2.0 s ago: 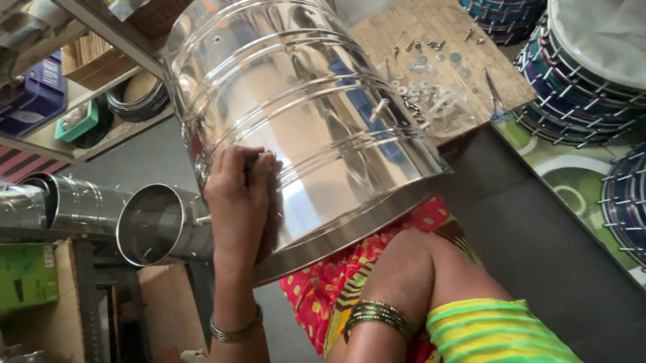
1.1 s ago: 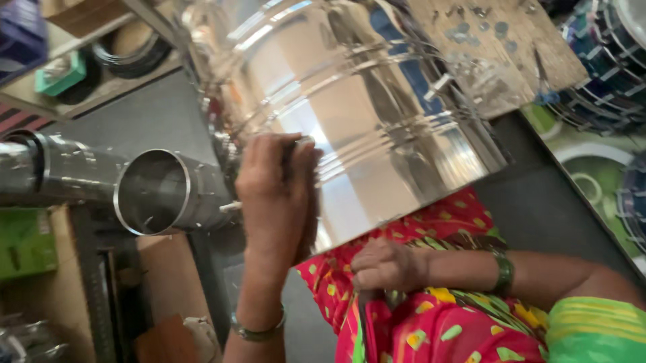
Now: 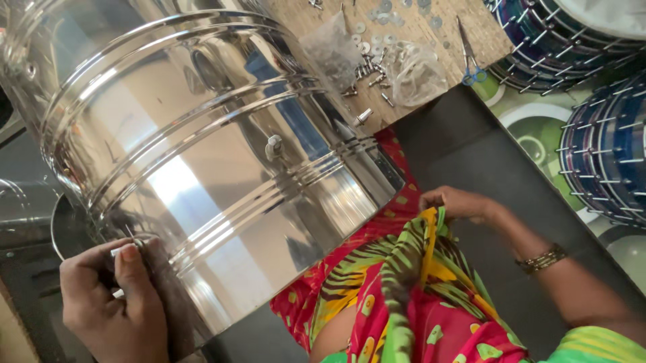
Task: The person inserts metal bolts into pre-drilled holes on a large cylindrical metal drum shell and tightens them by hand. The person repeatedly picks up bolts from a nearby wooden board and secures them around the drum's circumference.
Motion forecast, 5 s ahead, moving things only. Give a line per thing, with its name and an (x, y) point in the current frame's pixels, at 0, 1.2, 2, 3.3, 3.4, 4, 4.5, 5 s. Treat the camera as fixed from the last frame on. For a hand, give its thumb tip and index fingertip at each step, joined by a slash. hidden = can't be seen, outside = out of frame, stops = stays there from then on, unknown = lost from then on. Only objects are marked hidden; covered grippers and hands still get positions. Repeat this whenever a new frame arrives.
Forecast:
large shiny steel drum shell: (197, 151) (200, 144) (214, 145) (223, 137) (225, 127) (215, 135) (198, 139) (200, 133)
chrome lug bolt: (125, 249) (127, 283) (149, 290) (153, 271) (155, 261) (148, 272) (126, 293) (124, 286)
flat metal washer: (436, 22) (436, 22) (436, 22) (436, 22) (436, 22) (436, 22) (436, 22) (444, 47)
left hand: (126, 245)/(121, 251) (130, 279)/(139, 278) (147, 286)/(150, 282) (153, 262)/(149, 264) (152, 258)/(147, 261) (148, 269)/(144, 266) (126, 277)/(129, 272) (131, 265)/(134, 262)
right hand: (426, 219)/(427, 218) (429, 43)/(432, 56) (427, 17)/(429, 14) (417, 27)/(429, 24) (419, 26)/(428, 22) (423, 19)/(427, 19) (449, 12)/(444, 3) (447, 60)/(446, 58)

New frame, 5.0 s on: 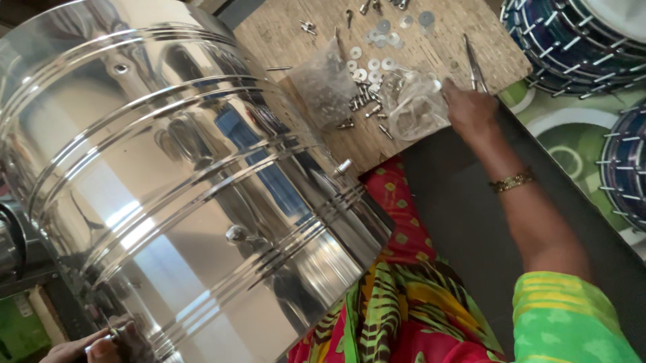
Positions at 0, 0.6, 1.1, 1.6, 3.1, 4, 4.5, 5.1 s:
large shiny steel drum shell: (187, 176) (188, 189) (136, 234) (101, 301) (138, 270) (155, 258) (154, 247) (146, 249)
chrome lug bolt: (103, 341) (107, 328) (93, 314) (102, 329) (97, 302) (96, 303) (91, 302) (89, 302)
flat metal washer: (444, 71) (459, 109) (455, 150) hidden hidden hidden hidden hidden
left hand: (111, 320)/(116, 314) (104, 322)/(108, 319) (96, 312)/(91, 315) (105, 326)/(102, 324) (102, 303)/(96, 297) (100, 304)/(95, 296) (97, 303)/(93, 297) (95, 304)/(88, 297)
right hand: (450, 94)/(450, 90) (459, 116)/(461, 109) (459, 142)/(456, 149) (337, 280)/(337, 279) (218, 242)/(179, 242) (234, 211)/(201, 209) (231, 204)/(206, 197) (230, 206)/(208, 198)

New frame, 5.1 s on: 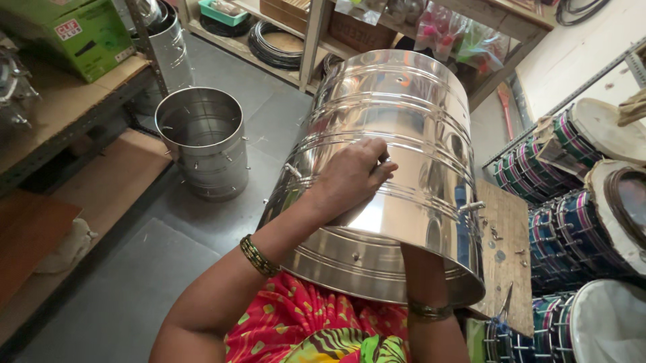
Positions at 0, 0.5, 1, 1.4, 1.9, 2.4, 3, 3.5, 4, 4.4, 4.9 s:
large shiny steel drum shell: (384, 173) (383, 173) (382, 175) (378, 173) (371, 175) (368, 181) (376, 178) (377, 171) (377, 170) (377, 170) (379, 176)
right hand: (407, 211)/(410, 195) (393, 209)/(396, 195) (378, 198)/(383, 186) (379, 198)/(383, 189) (378, 197)/(381, 189) (372, 195)/(377, 185) (379, 193)/(381, 185) (384, 201)/(387, 195) (391, 210)/(389, 197) (386, 203)/(388, 195) (383, 202)/(385, 195)

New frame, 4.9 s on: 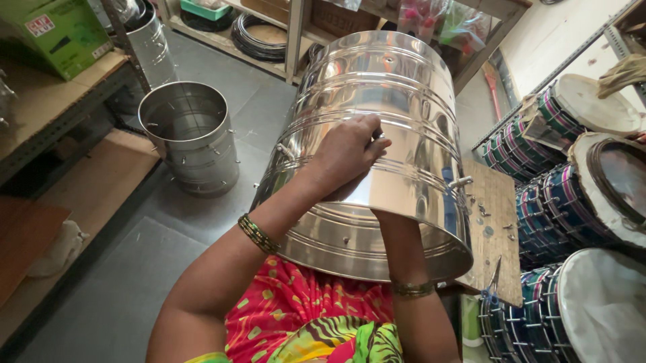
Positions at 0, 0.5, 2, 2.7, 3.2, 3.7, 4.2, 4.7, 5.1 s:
large shiny steel drum shell: (370, 153) (371, 157) (390, 158) (375, 154) (358, 159) (355, 159) (360, 152) (358, 146) (365, 151)
right hand: (375, 180)/(377, 173) (380, 181)/(384, 170) (382, 181)/(386, 169) (373, 181)/(378, 171) (362, 175)/(367, 161) (365, 173)/(369, 162) (372, 181)/(373, 170) (379, 187)/(378, 172) (376, 189)/(378, 177)

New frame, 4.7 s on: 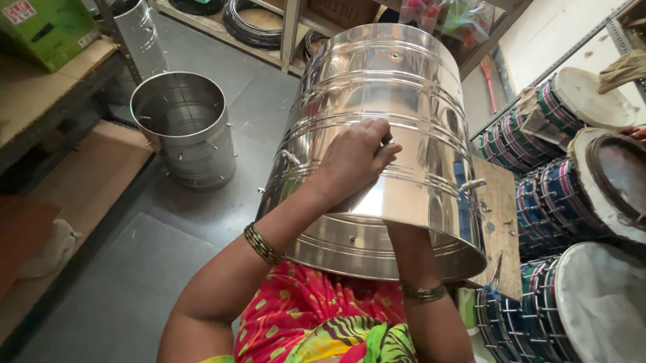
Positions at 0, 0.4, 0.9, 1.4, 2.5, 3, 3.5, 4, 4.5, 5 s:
large shiny steel drum shell: (376, 149) (383, 154) (390, 157) (393, 152) (398, 145) (399, 146) stops
left hand: (398, 148)/(384, 141) (400, 151)/(386, 143) (405, 150)/(390, 146) (405, 151)/(388, 145) (406, 151)/(391, 145) (405, 150)/(392, 146) (407, 155)/(391, 148) stops
right hand: (394, 190)/(394, 175) (391, 191)/(392, 179) (399, 196)/(400, 181) (386, 194)/(390, 181) (388, 203)/(392, 188) stops

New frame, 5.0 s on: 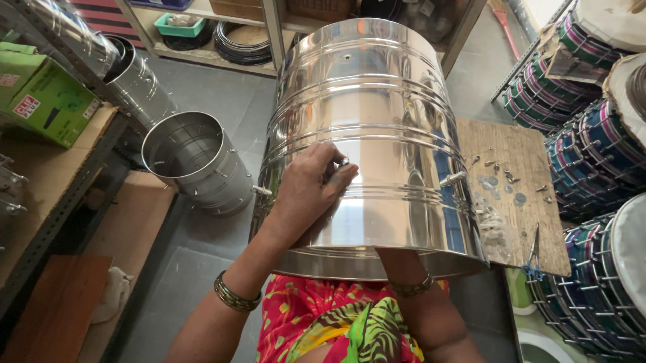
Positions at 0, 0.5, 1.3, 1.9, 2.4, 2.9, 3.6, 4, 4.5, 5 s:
large shiny steel drum shell: (365, 147) (365, 144) (367, 144) (370, 144) (391, 154) (378, 174) (380, 175) (372, 169) (352, 182) (360, 180)
chrome lug bolt: (344, 162) (344, 159) (345, 160) (344, 162) (352, 157) (350, 160) (333, 165) (315, 164) (310, 156) (345, 155)
left hand: (354, 169)/(338, 164) (354, 167)/(338, 162) (355, 167)/(339, 163) (354, 167)/(339, 161) (358, 162)/(355, 151) (351, 166)/(343, 159) (338, 170)/(334, 167) (319, 168)/(319, 161) (312, 162)/(304, 158) (348, 165)/(331, 142)

